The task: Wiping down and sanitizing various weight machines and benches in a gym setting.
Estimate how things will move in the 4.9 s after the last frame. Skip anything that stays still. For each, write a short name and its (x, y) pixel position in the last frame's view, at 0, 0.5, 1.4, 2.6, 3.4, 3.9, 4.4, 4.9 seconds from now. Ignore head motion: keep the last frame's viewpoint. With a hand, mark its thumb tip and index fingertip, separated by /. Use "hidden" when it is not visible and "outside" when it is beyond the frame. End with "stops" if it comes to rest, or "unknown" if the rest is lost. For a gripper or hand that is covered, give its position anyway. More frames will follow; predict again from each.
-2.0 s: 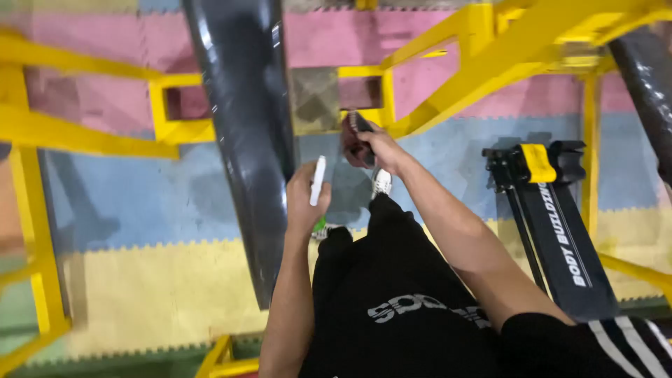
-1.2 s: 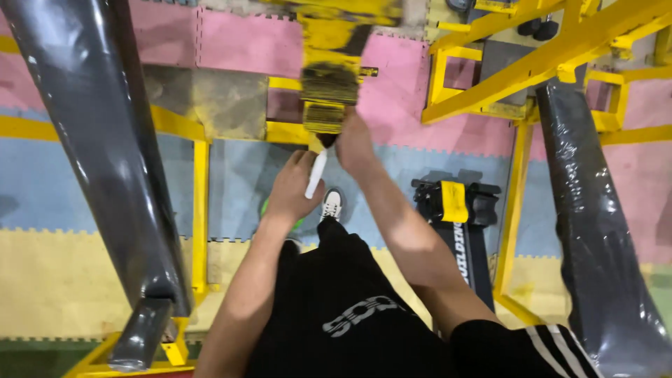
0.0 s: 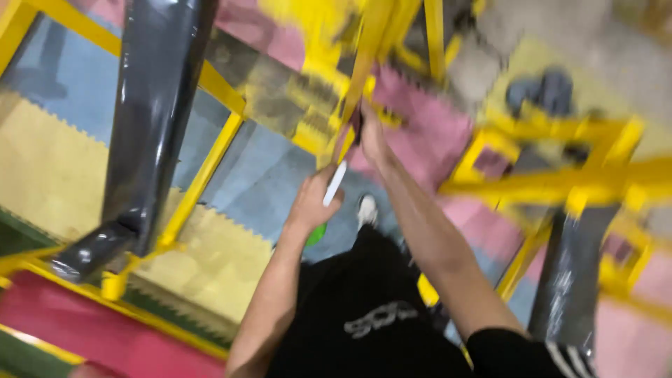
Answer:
green spray bottle with white nozzle: (328, 201) (354, 181) (330, 218) (317, 238) (369, 169) (397, 133) (403, 126) (401, 124)
dark maroon cleaning cloth: (354, 126) (354, 131) (337, 152) (339, 132) (363, 90) (352, 90) (364, 90) (381, 80)
left hand: (337, 193)/(338, 171) (357, 170)/(350, 151) (329, 207)/(322, 189) (318, 226)/(308, 204) (371, 156)/(364, 142) (400, 121)/(386, 107) (406, 113)/(394, 107) (405, 112)/(392, 104)
right hand: (363, 100)/(348, 103) (363, 109)/(350, 106) (340, 139)/(330, 141) (333, 157)/(323, 139) (384, 106)/(365, 96) (359, 81)/(351, 90) (369, 85)/(358, 95) (379, 78)/(381, 88)

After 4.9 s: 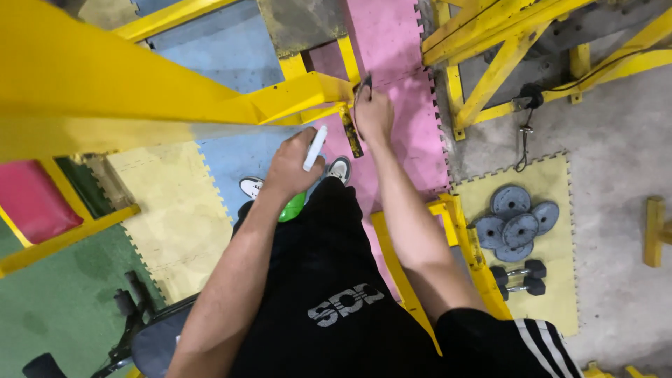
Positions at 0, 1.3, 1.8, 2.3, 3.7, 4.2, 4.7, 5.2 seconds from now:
green spray bottle with white nozzle: (307, 168) (318, 167) (291, 167) (263, 180) (84, 196) (100, 130) (137, 95) (123, 56)
dark maroon cleaning cloth: (364, 92) (355, 93) (347, 84) (338, 74) (224, 163) (239, 114) (262, 114) (272, 115)
left hand: (321, 159)/(318, 139) (333, 155)/(331, 130) (302, 154)/(298, 125) (271, 167)/(269, 139) (90, 185)/(101, 160) (107, 120)/(116, 91) (150, 86)/(165, 66) (138, 66)/(163, 57)
right hand: (362, 90)/(360, 100) (350, 107)/(349, 101) (347, 71)/(334, 88) (346, 78)/(334, 68) (236, 160)/(237, 161) (208, 118)/(219, 98) (237, 124)/(255, 107) (249, 113)/(268, 103)

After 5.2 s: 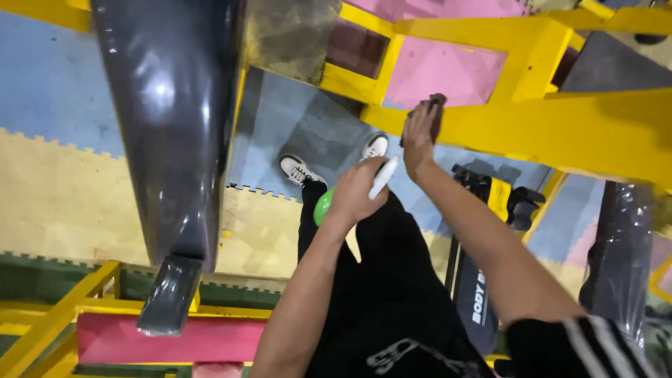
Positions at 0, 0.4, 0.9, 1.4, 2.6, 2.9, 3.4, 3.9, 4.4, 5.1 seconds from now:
green spray bottle with white nozzle: (365, 191) (361, 183) (371, 144) (391, 72) (384, 29) (373, 22) outside outside outside outside
dark maroon cleaning cloth: (428, 116) (439, 128) (422, 127) (526, 16) (458, 54) (454, 54) (494, 34) outside outside outside
left hand: (383, 185)/(387, 159) (376, 177)/(383, 156) (386, 134)/(392, 112) (410, 66)/(420, 38) (403, 26)/(417, 14) (391, 15)/outside outside outside outside outside
right hand: (409, 135)/(413, 112) (418, 160)/(420, 132) (398, 143)/(395, 127) (481, 47)/outside (430, 53)/(438, 53) (429, 52)/(438, 50) (465, 40)/(470, 40) outside outside outside

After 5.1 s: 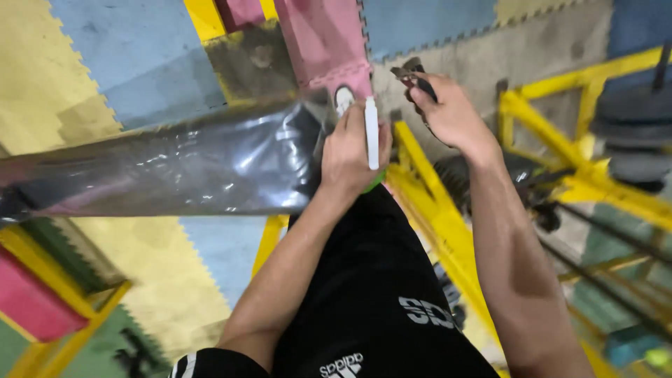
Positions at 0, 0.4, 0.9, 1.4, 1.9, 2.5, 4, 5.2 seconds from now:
green spray bottle with white nozzle: (372, 152) (363, 63) (281, 20) outside outside outside outside outside
dark maroon cleaning cloth: (415, 81) outside outside outside outside outside outside outside
left hand: (383, 124)/(370, 106) (367, 17)/(341, 3) outside outside outside outside outside outside
right hand: (413, 92)/(410, 81) outside outside outside outside outside outside outside

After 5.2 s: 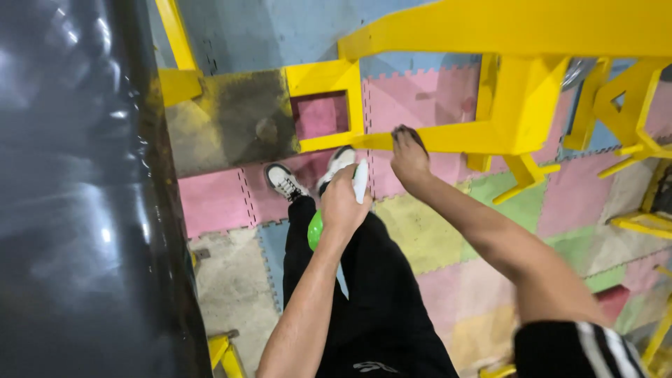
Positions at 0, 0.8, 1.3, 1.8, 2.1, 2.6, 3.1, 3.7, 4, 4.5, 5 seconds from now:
green spray bottle with white nozzle: (349, 202) (409, 136) (367, 93) (343, 77) (343, 71) (423, 105) (479, 151) (511, 206) (496, 228) (470, 287) (489, 269)
dark maroon cleaning cloth: (411, 138) (488, 8) (429, 35) (386, 35) (406, 25) (483, 18) (524, 29) (508, 89) (502, 141) (501, 121) (497, 154)
left hand: (362, 187)/(356, 164) (425, 118)/(416, 88) (378, 76)/(371, 47) (353, 65)/(352, 41) (352, 55)/(351, 29) (438, 75)/(435, 33) (507, 121)/(513, 72) (542, 184)/(543, 144) (523, 209)/(526, 170) (495, 270)/(495, 235) (509, 252)/(504, 220)
right hand: (403, 161)/(402, 144) (450, 68)/(444, 22) (408, 54)/(404, 22) (368, 51)/(370, 29) (384, 39)/(389, 18) (442, 30)/(450, 13) (499, 105)/(515, 47) (527, 75)/(506, 67) (515, 141)/(501, 114) (514, 119)/(498, 102) (502, 167)/(512, 145)

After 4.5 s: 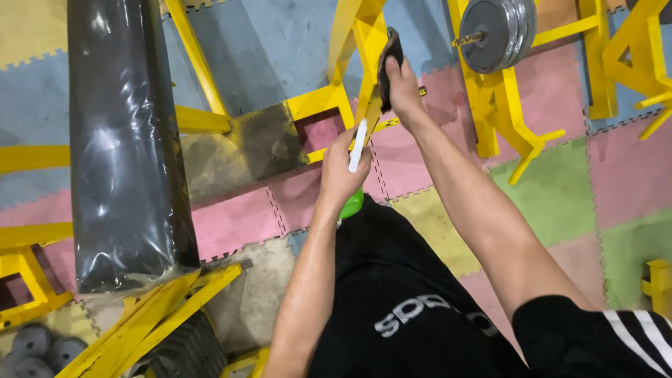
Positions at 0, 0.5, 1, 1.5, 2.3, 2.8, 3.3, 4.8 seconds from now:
green spray bottle with white nozzle: (354, 169) (390, 169) (413, 144) (414, 156) (403, 174) (398, 166) (390, 166) (399, 162)
dark maroon cleaning cloth: (388, 65) (409, 96) (403, 100) (419, 93) (384, 79) (392, 133) (372, 143) (394, 132)
left hand: (365, 149)/(362, 126) (400, 151)/(392, 128) (415, 128)/(405, 113) (417, 139)/(404, 125) (407, 158)/(398, 143) (402, 152)/(395, 141) (391, 154)/(385, 142) (399, 150)/(392, 138)
right hand: (390, 58)/(385, 53) (418, 106)/(418, 86) (391, 110)/(381, 97) (418, 105)/(406, 98) (384, 70)/(371, 73) (397, 127)/(390, 134) (381, 125)/(370, 131) (388, 129)/(386, 122)

